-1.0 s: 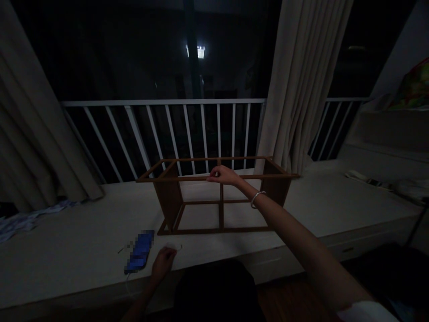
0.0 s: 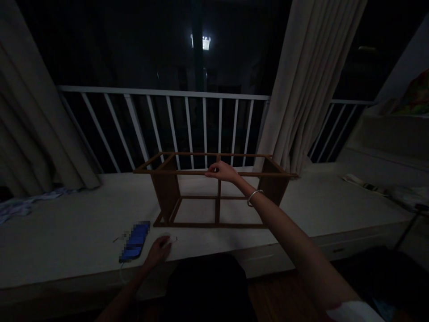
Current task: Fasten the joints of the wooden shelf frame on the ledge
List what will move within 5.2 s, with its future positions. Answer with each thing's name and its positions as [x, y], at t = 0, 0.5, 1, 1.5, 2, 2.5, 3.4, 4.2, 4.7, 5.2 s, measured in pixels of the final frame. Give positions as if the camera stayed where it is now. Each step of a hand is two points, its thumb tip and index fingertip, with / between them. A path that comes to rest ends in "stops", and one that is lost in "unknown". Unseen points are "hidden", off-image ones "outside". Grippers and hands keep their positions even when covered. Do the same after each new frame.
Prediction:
wooden shelf frame: [218, 188] [218, 188] [209, 184] [206, 183] [204, 184] [195, 182] [190, 181] stops
left hand: [171, 243]/[169, 238] [150, 199]/[148, 196] [171, 171]/[172, 162] [171, 167]/[170, 166] [168, 167]/[168, 166] [156, 168]/[155, 167] [150, 169]/[149, 167] stops
right hand: [207, 175]/[209, 173] [205, 174]/[207, 172] [198, 170]/[200, 168] [199, 170]/[200, 166] [234, 167]/[236, 168] [225, 165]/[226, 165] [219, 162]/[221, 163] stops

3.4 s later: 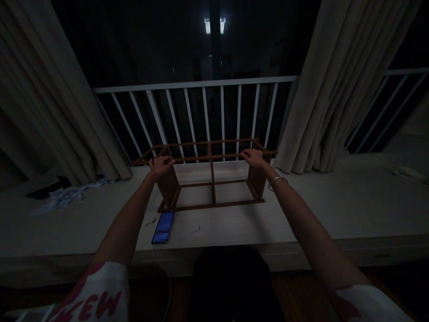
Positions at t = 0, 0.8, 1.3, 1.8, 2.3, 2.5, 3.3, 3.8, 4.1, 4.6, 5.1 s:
wooden shelf frame: [212, 174] [212, 173] [212, 174] [212, 175] [212, 175] [212, 174] [214, 172] [213, 173] [213, 173] [212, 175] [217, 185]

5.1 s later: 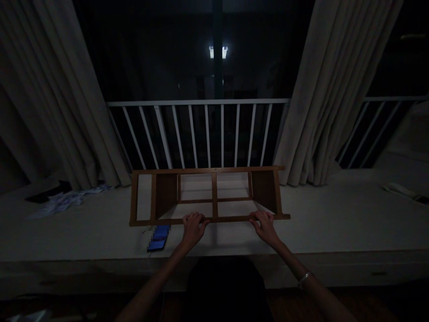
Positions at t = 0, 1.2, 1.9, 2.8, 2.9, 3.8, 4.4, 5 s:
wooden shelf frame: [214, 193] [223, 192] [236, 197] [230, 195] [230, 196] [230, 197] [234, 197] [236, 198]
left hand: [208, 220]/[206, 220] [219, 222]/[216, 222] [232, 228]/[230, 228] [223, 227]/[223, 228] [222, 228]/[223, 229] [220, 229]/[222, 229] [222, 229]/[224, 228] [222, 222]/[222, 224]
right hand: [252, 220]/[249, 217] [252, 222]/[251, 221] [265, 228]/[264, 225] [261, 228]/[259, 225] [261, 229]/[259, 226] [262, 231]/[260, 229] [264, 231]/[262, 230] [263, 235]/[263, 234]

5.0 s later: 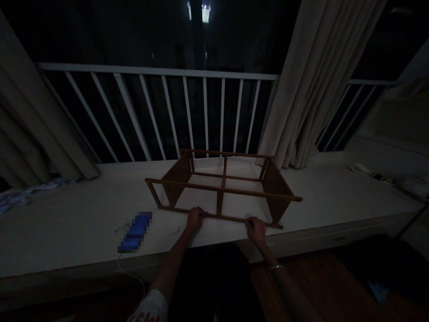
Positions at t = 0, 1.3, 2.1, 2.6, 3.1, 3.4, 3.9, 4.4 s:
wooden shelf frame: [222, 186] [215, 188] [214, 190] [209, 190] stops
left hand: [206, 214]/[207, 215] [216, 219]/[206, 208] [228, 197]/[231, 203] [223, 199]/[225, 205] [220, 202]/[224, 206] [219, 210]/[222, 209] [179, 237]/[178, 233] [174, 233]/[175, 232]
right hand: [249, 223]/[249, 221] [266, 238]/[271, 238] [265, 233]/[265, 229] [259, 237]/[261, 234] [257, 239]/[259, 235] [257, 240]/[259, 235] [261, 262]/[265, 255] [220, 266]/[217, 264]

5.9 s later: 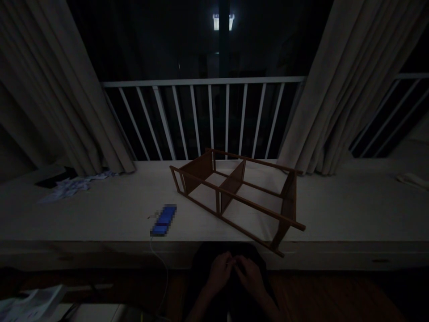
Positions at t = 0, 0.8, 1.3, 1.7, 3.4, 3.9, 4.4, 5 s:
small metal hex key: hidden [235, 261] [236, 260] [236, 255] [231, 250] [229, 248] [226, 248] [224, 250]
left hand: [234, 260]/[234, 264] [232, 258]/[233, 264] [231, 256]/[231, 262] [196, 219]/[198, 216] unknown
right hand: [237, 267]/[234, 260] [242, 260]/[239, 263] [242, 259]/[240, 263] [244, 256]/[243, 261] [241, 252]/[240, 257] [239, 252]/[238, 257] [236, 251]/[236, 257] [235, 253]/[235, 257]

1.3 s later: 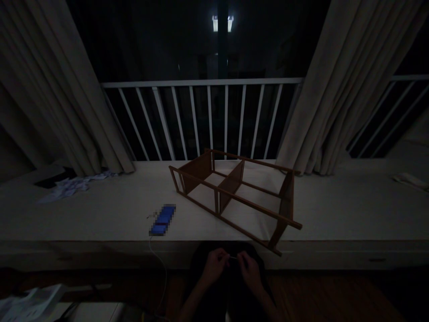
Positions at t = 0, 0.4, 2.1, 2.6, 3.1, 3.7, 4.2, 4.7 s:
small metal hex key: [233, 258] [234, 252] [228, 246] [226, 244] [222, 245] [219, 247] [225, 247] [236, 259]
left hand: [229, 254]/[229, 260] [195, 218]/[197, 215] unknown
right hand: [240, 257]/[238, 261] [242, 254]/[240, 259] [238, 250]/[238, 256] [237, 250]/[236, 255] [234, 250]/[234, 255] [233, 251]/[233, 255] [236, 250]/[234, 253] [242, 252]/[241, 259]

